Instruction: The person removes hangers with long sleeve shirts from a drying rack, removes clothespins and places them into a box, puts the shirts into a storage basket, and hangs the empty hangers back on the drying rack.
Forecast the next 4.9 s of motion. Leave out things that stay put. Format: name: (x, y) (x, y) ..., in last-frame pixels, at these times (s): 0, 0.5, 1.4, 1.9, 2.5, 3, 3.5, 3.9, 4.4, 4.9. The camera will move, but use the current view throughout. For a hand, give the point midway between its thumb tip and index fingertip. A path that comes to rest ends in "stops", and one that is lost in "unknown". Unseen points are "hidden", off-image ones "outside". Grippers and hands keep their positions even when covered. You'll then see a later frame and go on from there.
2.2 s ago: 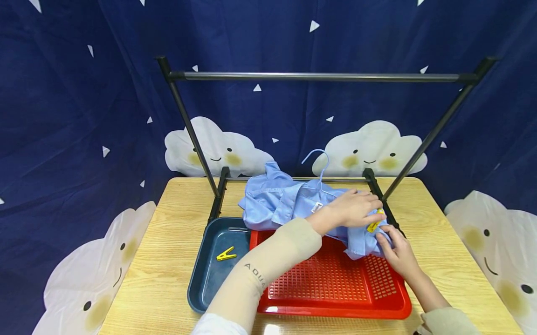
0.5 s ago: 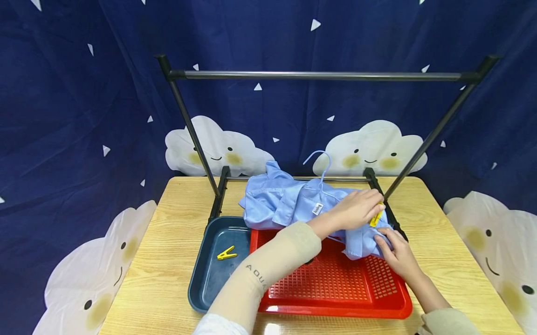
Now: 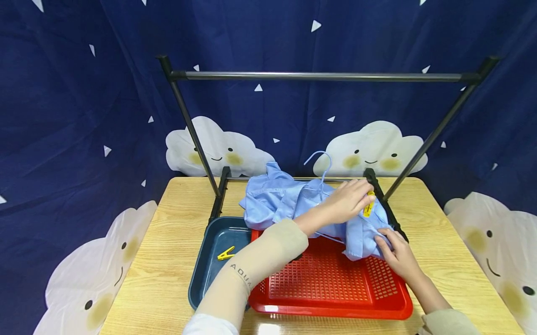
yellow clothespin: (369, 207) (350, 207) (307, 209) (283, 215) (254, 225) (244, 242) (237, 257) hidden hidden hidden
light blue long sleeve shirt: (306, 203) (301, 198) (322, 217) (314, 214) stops
left hand: (376, 195) (357, 199) (312, 211) (288, 216) (261, 226) (251, 242) (244, 256) (240, 262) (240, 263) (240, 267)

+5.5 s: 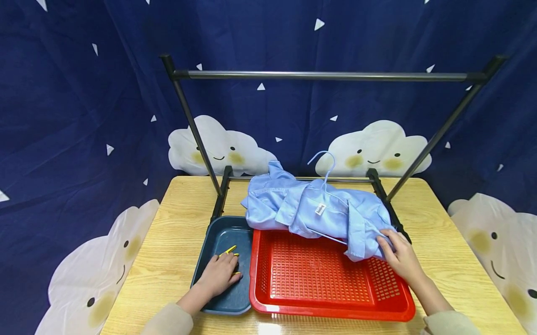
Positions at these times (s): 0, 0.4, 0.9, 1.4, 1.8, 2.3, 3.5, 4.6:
left hand: (242, 266) (241, 255) (248, 227) (264, 199) (282, 188) (296, 187) (309, 194) (306, 195)
right hand: (380, 235) (381, 236) (381, 236) (381, 236) (381, 236) (381, 236) (383, 234) (353, 214)

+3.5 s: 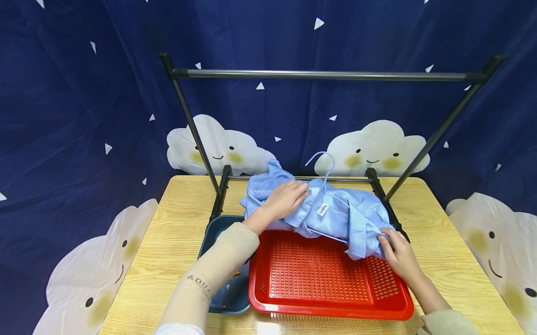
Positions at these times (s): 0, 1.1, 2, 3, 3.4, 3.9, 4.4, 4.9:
light blue wire hanger: (324, 193) (324, 192) (320, 191) (312, 187) (303, 187) (299, 185) (299, 183) (311, 180)
left hand: (308, 193) (306, 194) (301, 194) (292, 190) (289, 186) (287, 182) (287, 181) (295, 178)
right hand: (381, 234) (352, 214) (366, 219) (380, 224) (382, 223) (382, 217) (382, 218) (365, 222)

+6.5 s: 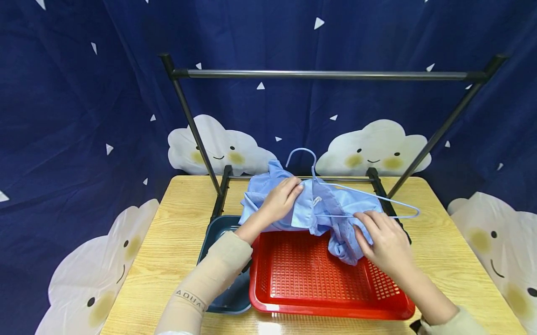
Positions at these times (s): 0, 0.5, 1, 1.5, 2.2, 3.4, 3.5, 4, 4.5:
light blue wire hanger: (318, 189) (320, 191) (321, 191) (322, 191) (331, 193) (366, 189) (367, 189) (376, 187) (394, 181)
left hand: (304, 187) (306, 190) (307, 191) (307, 190) (301, 190) (273, 177) (271, 177) (267, 177) (272, 181)
right hand: (357, 220) (360, 195) (356, 196) (357, 197) (368, 197) (403, 195) (406, 195) (420, 192) (440, 189)

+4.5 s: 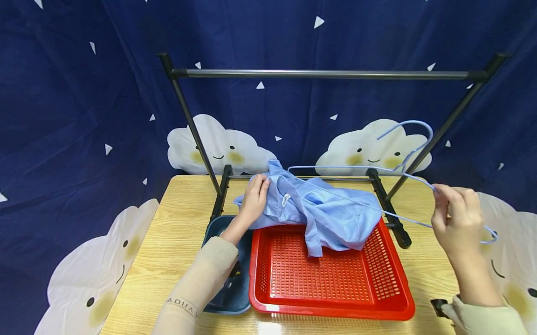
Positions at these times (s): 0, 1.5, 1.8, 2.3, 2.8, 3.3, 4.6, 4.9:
light blue long sleeve shirt: (316, 208) (313, 212) (314, 214) (313, 216) (313, 216) (314, 221) stops
light blue wire hanger: (394, 181) (393, 180) (392, 180) (390, 180) (389, 180) (388, 179) (399, 154) (404, 145)
left hand: (272, 181) (343, 247) (342, 253) (339, 257) (340, 254) (321, 222) (207, 161) (206, 156)
right hand: (441, 189) (434, 190) (433, 191) (430, 190) (428, 189) (426, 186) (440, 163) (443, 155)

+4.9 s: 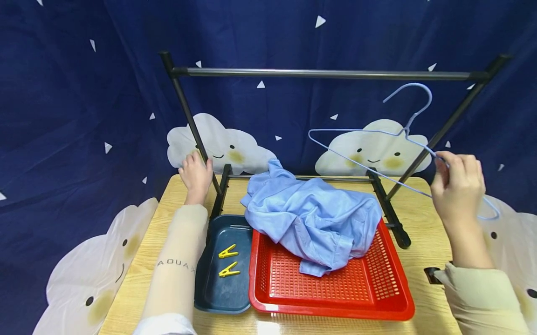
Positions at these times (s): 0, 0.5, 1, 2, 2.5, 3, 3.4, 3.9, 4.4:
light blue wire hanger: (404, 145) (410, 126) (413, 118) (403, 128) (400, 128) stops
left hand: (206, 156) (206, 153) (206, 153) (207, 153) (207, 153) (207, 153) (208, 148) (256, 154) (285, 181)
right hand: (444, 155) (448, 137) (444, 127) (431, 138) (428, 139) (425, 140) (414, 141) (369, 168) (350, 191)

